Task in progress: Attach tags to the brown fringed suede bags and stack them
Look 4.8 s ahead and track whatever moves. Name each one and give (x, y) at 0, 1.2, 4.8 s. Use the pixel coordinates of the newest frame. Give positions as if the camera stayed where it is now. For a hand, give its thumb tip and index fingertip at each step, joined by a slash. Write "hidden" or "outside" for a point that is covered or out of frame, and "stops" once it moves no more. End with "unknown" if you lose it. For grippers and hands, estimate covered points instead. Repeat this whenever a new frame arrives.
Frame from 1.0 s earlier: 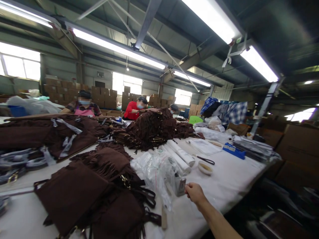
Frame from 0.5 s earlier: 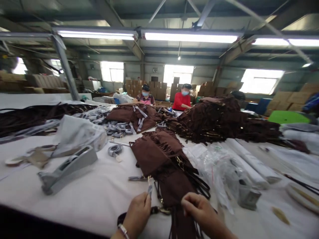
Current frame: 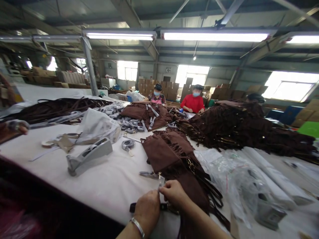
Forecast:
brown fringed suede bag: (163, 151) (163, 151) (180, 139)
brown fringed suede bag: (188, 193) (191, 191) (190, 167)
left hand: (154, 196)/(157, 200) (158, 189)/(158, 193) (175, 142)/(175, 145)

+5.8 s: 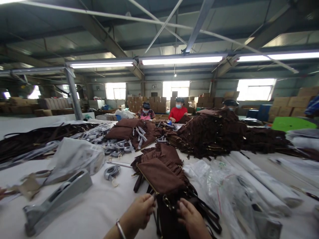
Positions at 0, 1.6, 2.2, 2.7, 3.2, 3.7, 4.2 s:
brown fringed suede bag: (160, 177) (141, 198) hidden hidden (152, 199) (144, 201) (145, 201)
small translucent wrapping sheet: hidden hidden (240, 231) (243, 222) outside outside outside
right hand: (182, 205)/(178, 202) (172, 238)/outside (244, 230)/(235, 220) (256, 233)/(250, 237) (209, 234)/outside outside outside

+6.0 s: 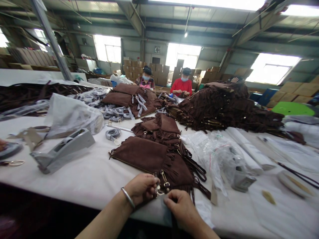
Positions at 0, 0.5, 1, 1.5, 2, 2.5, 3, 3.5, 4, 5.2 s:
small translucent wrapping sheet: (164, 208) (161, 208) (161, 209) (161, 208) (161, 206) (159, 199) (157, 196) (154, 195) (154, 194) (153, 186)
left hand: (162, 182)/(158, 184) (163, 181)/(158, 186) (163, 181)/(158, 186) (162, 182)/(157, 186) (162, 184)/(157, 188) (157, 183)/(153, 188) (157, 186)/(151, 190) (157, 183)/(150, 188) (156, 182)/(150, 189) (157, 185)/(154, 188)
right hand: (166, 199)/(166, 206) (161, 199)/(161, 204) (162, 201)/(161, 205) (162, 200)/(163, 204) (160, 196)/(161, 200) (158, 185)/(159, 191) (157, 180)/(157, 187) (158, 187)/(159, 192) (158, 186)/(158, 191) (154, 181)/(153, 182)

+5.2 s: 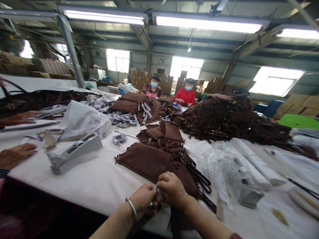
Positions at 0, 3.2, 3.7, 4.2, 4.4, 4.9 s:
right hand: (159, 188)/(158, 189) (248, 200)/(250, 208) unknown

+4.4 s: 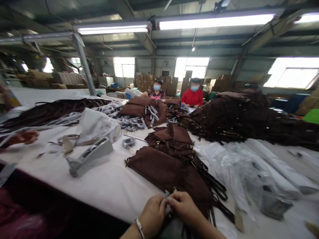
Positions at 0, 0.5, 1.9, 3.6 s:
right hand: (169, 199)/(169, 208) (167, 199)/(168, 207) (168, 202)/(164, 205) (172, 196)/(166, 196)

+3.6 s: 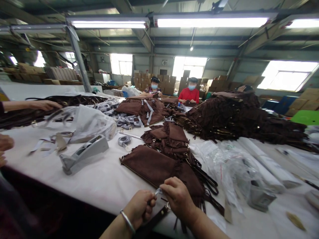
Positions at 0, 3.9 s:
brown fringed suede bag: (156, 167) (161, 146)
small translucent wrapping sheet: (159, 193) (151, 169)

